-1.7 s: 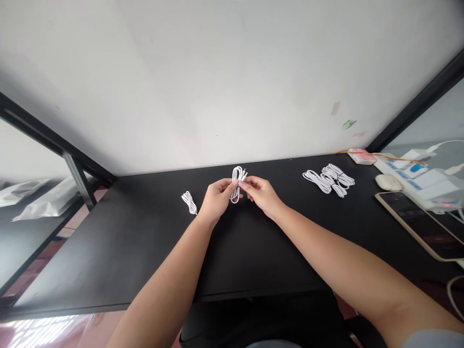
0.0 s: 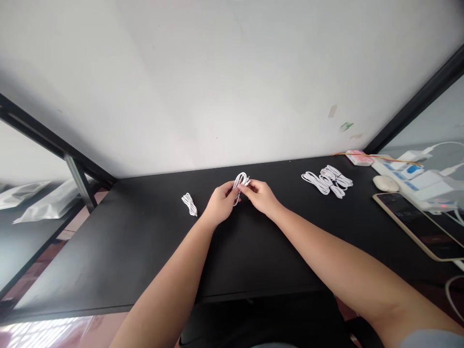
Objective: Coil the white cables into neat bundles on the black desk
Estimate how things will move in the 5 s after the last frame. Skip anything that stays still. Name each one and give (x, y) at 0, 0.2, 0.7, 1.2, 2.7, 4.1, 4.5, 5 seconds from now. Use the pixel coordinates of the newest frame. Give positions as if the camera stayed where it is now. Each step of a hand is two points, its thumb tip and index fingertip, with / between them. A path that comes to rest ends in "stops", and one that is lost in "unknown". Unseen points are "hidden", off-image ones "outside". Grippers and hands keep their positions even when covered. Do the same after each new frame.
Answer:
left hand: (243, 186)/(246, 186) (243, 187)/(246, 184) (243, 187)/(240, 183) (239, 183)/(238, 186) (238, 182)/(238, 186) (233, 180)/(235, 185) (232, 181)/(235, 185) (236, 180)/(241, 190)

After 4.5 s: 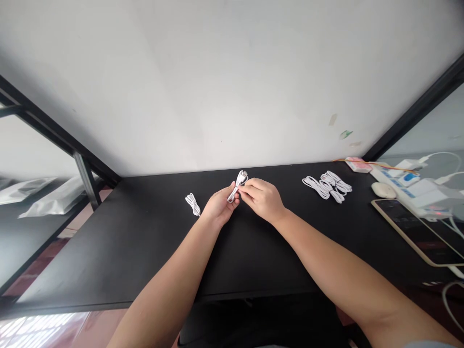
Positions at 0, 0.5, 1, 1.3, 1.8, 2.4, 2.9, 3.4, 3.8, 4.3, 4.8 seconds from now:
coiled white cable: (237, 186) (240, 188) (242, 188) (241, 189) (237, 188) (239, 189) (243, 185) (246, 186) (236, 181) (214, 186) (185, 202)
left hand: (235, 183)/(238, 187) (240, 181)/(244, 192) (244, 186)/(245, 192) (243, 185)/(245, 191) (241, 184)/(239, 191) (244, 186)/(241, 193) (247, 187)/(245, 191) (249, 191)/(246, 190) (240, 182)/(239, 184) (220, 189)/(215, 188) (191, 205)/(185, 203)
right hand: (242, 191)/(237, 192) (245, 189)/(241, 190) (246, 189)/(246, 192) (246, 189)/(246, 191) (243, 194)/(239, 188) (244, 191)/(242, 193) (246, 187)/(249, 193) stops

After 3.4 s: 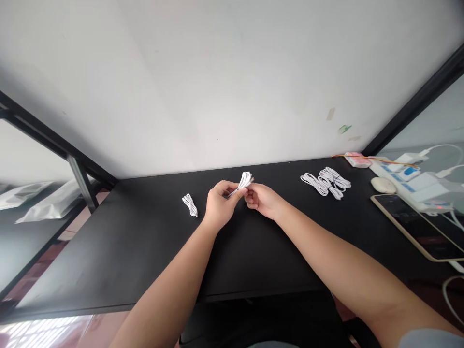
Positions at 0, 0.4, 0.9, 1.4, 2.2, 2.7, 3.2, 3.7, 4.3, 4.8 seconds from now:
coiled white cable: (242, 186) (232, 180) (210, 186) (182, 203) (179, 209) stops
coiled white cable: (314, 184) (314, 184) (314, 184) (314, 184) (314, 184) (314, 184) (314, 184) (314, 184) (309, 179) (301, 182)
left hand: (246, 190)/(243, 189) (236, 181)/(236, 184) (216, 189)/(212, 188) (188, 205)/(182, 204) (240, 193)/(232, 180) (242, 197)/(232, 183) stops
right hand: (243, 187)/(245, 191) (245, 183)/(249, 190) (246, 184)/(250, 190) (246, 185)/(249, 191) (249, 184)/(248, 187) (244, 192)/(245, 181) (257, 195)/(258, 181) (264, 193)/(264, 181) (299, 183)/(304, 176) (293, 182)/(293, 174)

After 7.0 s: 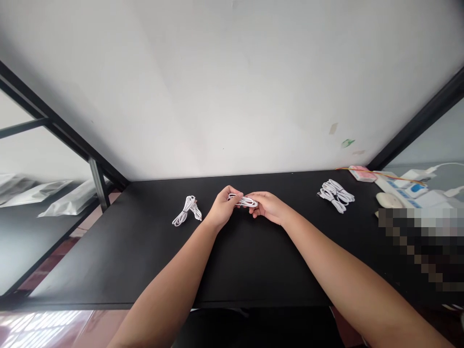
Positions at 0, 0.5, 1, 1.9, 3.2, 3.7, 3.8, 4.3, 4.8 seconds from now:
coiled white cable: (244, 201) (238, 196) (245, 197) (239, 195) (238, 196) (234, 193) (234, 194) (230, 191) (238, 195)
left hand: (244, 194)/(239, 197) (238, 189)/(234, 193) (247, 193)/(245, 197) (246, 197)/(245, 202) (244, 197)/(240, 204) (242, 195)/(238, 202) (241, 195)/(238, 202) (236, 188)/(234, 200) (244, 193)/(241, 204)
right hand: (247, 197)/(245, 201) (249, 189)/(241, 200) (243, 197)/(244, 201) (248, 193)/(249, 198) (249, 195)/(248, 200) (254, 199)/(256, 203) (254, 198)/(257, 203) (251, 199)/(252, 203) (251, 197)/(250, 200)

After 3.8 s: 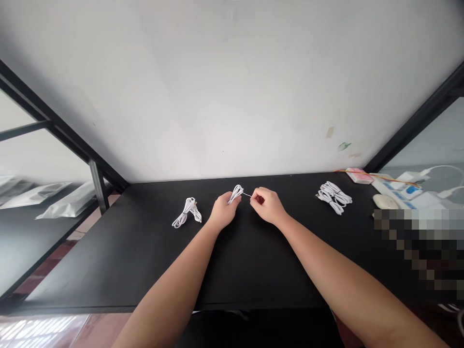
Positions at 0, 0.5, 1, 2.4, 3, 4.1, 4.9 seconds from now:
coiled white cable: (234, 195) (230, 193) (238, 197) (242, 200) (244, 203) stops
left hand: (240, 197)/(238, 204) (236, 190)/(234, 202) (244, 195)/(241, 206) (246, 198)/(246, 198) (246, 200)/(246, 203) (248, 202)/(248, 198) (248, 202)/(248, 199)
right hand: (253, 200)/(257, 205) (251, 201)/(251, 205) (251, 198)/(250, 202) (247, 197)/(243, 200) stops

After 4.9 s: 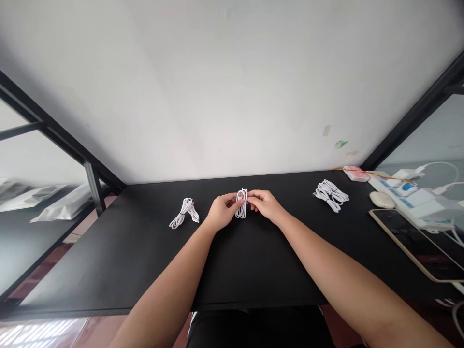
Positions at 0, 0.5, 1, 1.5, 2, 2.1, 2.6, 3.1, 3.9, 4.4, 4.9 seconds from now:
left hand: (246, 201)/(246, 198) (245, 201)/(247, 198) (246, 203)/(248, 206) (244, 201)/(244, 212) (244, 200)/(242, 213) (244, 200)/(242, 213) (244, 199)/(242, 213) (240, 196)/(239, 209) (239, 196)/(239, 208) (238, 196)/(237, 208) (235, 194)/(237, 206)
right hand: (247, 198)/(242, 200) (248, 196)/(243, 201) (245, 199)/(246, 202) (244, 203)/(244, 203) (244, 203)/(245, 204) (244, 203)/(245, 204) (244, 203)/(246, 204) (244, 206)/(242, 206) (238, 226)/(240, 211) (242, 220)/(243, 216) (246, 210)/(245, 211)

